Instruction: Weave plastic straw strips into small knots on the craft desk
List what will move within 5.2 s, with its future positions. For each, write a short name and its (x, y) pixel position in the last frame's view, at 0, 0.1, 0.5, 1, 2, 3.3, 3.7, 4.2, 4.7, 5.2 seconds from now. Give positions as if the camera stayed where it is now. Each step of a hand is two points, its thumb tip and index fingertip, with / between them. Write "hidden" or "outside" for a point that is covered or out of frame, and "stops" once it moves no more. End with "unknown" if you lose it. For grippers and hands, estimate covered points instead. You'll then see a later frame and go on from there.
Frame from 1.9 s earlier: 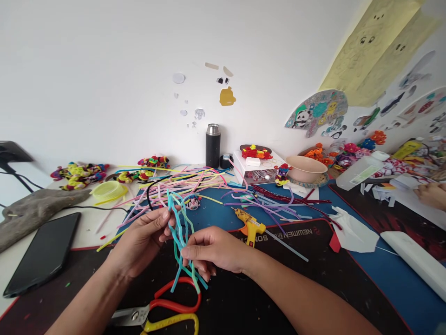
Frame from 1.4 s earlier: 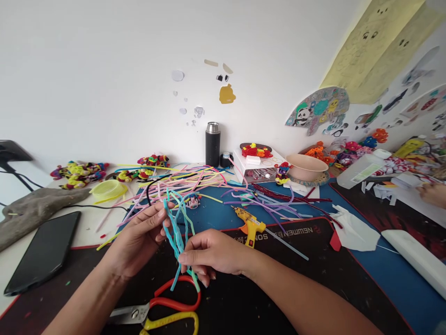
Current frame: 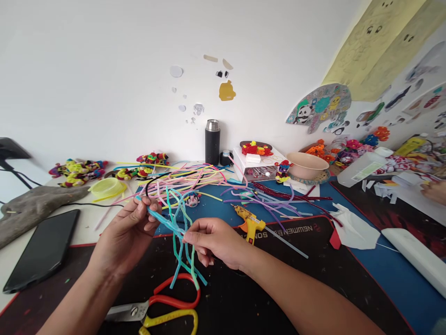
light blue plastic straw strip: (166, 222) (165, 223) (165, 223) (165, 223) (165, 221) (165, 221) (166, 222) (166, 222) (175, 209) (180, 209)
left hand: (154, 203)/(145, 203) (154, 204)/(146, 203) (152, 206)/(147, 206) (151, 206)/(147, 205) (154, 202)/(144, 200) (152, 199)/(144, 198) (154, 198)/(144, 198) (153, 200)/(143, 202) (155, 201)/(147, 201) (159, 202)/(154, 202)
right hand: (177, 237)/(187, 241) (177, 238)/(187, 240) (176, 237)/(184, 239) (177, 235)/(183, 238) (177, 237)/(182, 252) (175, 242)/(182, 253) (174, 245)/(184, 252) (176, 242)/(188, 250) (195, 211)/(202, 224) (203, 202)/(209, 214)

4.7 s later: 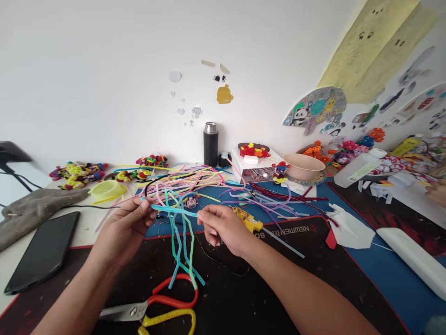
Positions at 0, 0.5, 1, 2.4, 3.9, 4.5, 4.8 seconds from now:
light blue plastic straw strip: (174, 210) (179, 210) (175, 196) (193, 215) (195, 229) (197, 232) (200, 239)
left hand: (154, 202)/(147, 202) (158, 204)/(153, 204) (150, 199)/(143, 199) (186, 222)/(184, 214) (197, 233)/(183, 249) (203, 243)/(192, 259) (214, 256)/(196, 269)
right hand: (193, 212)/(201, 225) (201, 203)/(207, 215) (202, 203)/(200, 212) (205, 198)/(209, 217) (193, 211)/(193, 230) (191, 213)/(188, 231) (185, 221)/(184, 239)

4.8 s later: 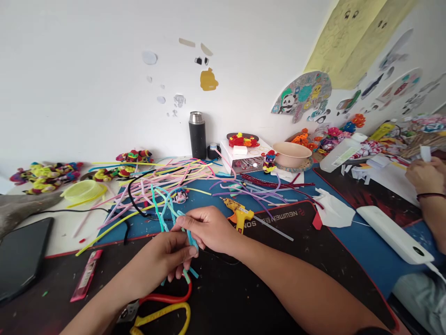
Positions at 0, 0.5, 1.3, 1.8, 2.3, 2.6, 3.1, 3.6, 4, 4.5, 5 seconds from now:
light blue plastic straw strip: (190, 234) (185, 229) (186, 225) (183, 226) (184, 221) (183, 216) (184, 218) (182, 213) (185, 214) stops
left hand: (205, 250)/(188, 264) (199, 244)/(185, 256) (197, 240)/(188, 252) (187, 224)/(181, 233) (189, 227)/(178, 233) (186, 222)/(176, 230) (192, 226)/(179, 229) (182, 221)/(172, 224) (187, 230)/(178, 229) (193, 228)/(183, 227) (192, 225)/(184, 224)
right hand: (172, 218)/(173, 235) (174, 215)/(178, 229) (172, 216)/(185, 223) (174, 212)/(185, 217) (175, 210)/(186, 217) (180, 203)/(182, 213) (174, 216)/(180, 221) (172, 220)/(177, 220) (173, 218)/(181, 224) (180, 208)/(188, 213) (177, 209)/(188, 214)

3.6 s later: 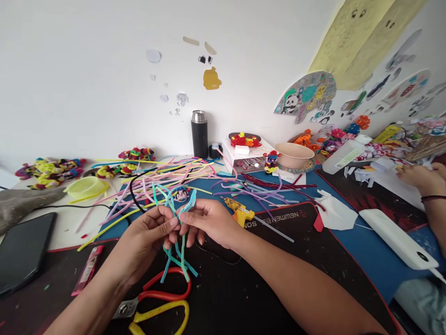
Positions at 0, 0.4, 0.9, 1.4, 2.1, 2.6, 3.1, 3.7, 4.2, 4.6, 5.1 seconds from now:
light blue plastic straw strip: (183, 211) (186, 212) (188, 215) (189, 214) (181, 209) (180, 214) (173, 218) (172, 224) (172, 226) (172, 220) (171, 220)
left hand: (183, 219)/(172, 222) (188, 229)/(178, 227) (193, 227)/(184, 225) (193, 223)/(185, 222) (179, 215)/(175, 219) (180, 217)/(176, 219) (170, 213)/(170, 213) (177, 218)/(172, 218) (176, 224)/(178, 219) (173, 215)/(164, 219) (177, 218)/(169, 220)
right hand: (173, 218)/(177, 219) (173, 216)/(182, 222) (180, 206)/(188, 212) (178, 207)/(189, 212) (178, 206)/(188, 210) (177, 207)/(189, 213) (171, 218)/(186, 223) (166, 230)/(182, 230) (164, 239)/(184, 238) (164, 230)/(178, 228) (168, 222)/(181, 229)

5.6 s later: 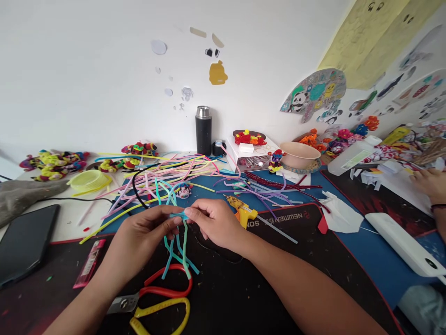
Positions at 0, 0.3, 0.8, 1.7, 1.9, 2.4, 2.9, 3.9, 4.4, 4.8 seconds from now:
left hand: (185, 217)/(184, 215) (185, 218)/(186, 219) (193, 221)/(187, 230) (192, 217)/(185, 234) (191, 223)/(188, 225) (192, 216)/(185, 238) (184, 221)/(183, 228) (188, 216)/(176, 235) (191, 215)/(178, 236) (187, 221)/(191, 220)
right hand: (183, 209)/(190, 223) (184, 212)/(190, 224) (182, 216)/(197, 228) (186, 203)/(202, 223) (187, 201)/(204, 222) (187, 200)/(202, 223) (188, 200)/(202, 222) (184, 204)/(194, 227) (185, 203)/(197, 225) (186, 202)/(199, 222)

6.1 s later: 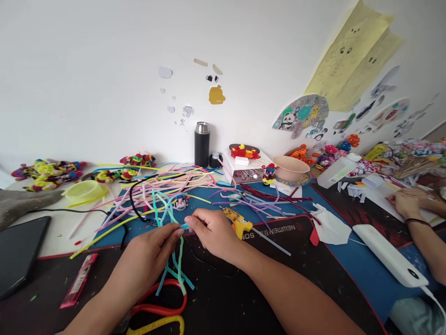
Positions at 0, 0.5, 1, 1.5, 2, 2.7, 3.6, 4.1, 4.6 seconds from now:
left hand: (184, 232)/(182, 240) (189, 228)/(175, 250) (192, 234)/(176, 248) (182, 223)/(173, 249) (187, 227)/(172, 249) (196, 229)/(188, 234) (209, 212)/(206, 221) (174, 210)/(163, 219) unknown
right hand: (184, 218)/(194, 232) (183, 218)/(194, 234) (180, 223)/(191, 238) (187, 211)/(197, 230) (185, 214)/(199, 233) (181, 216)/(192, 235) (210, 184)/(209, 205) (205, 189)/(206, 210) (193, 203)/(196, 222)

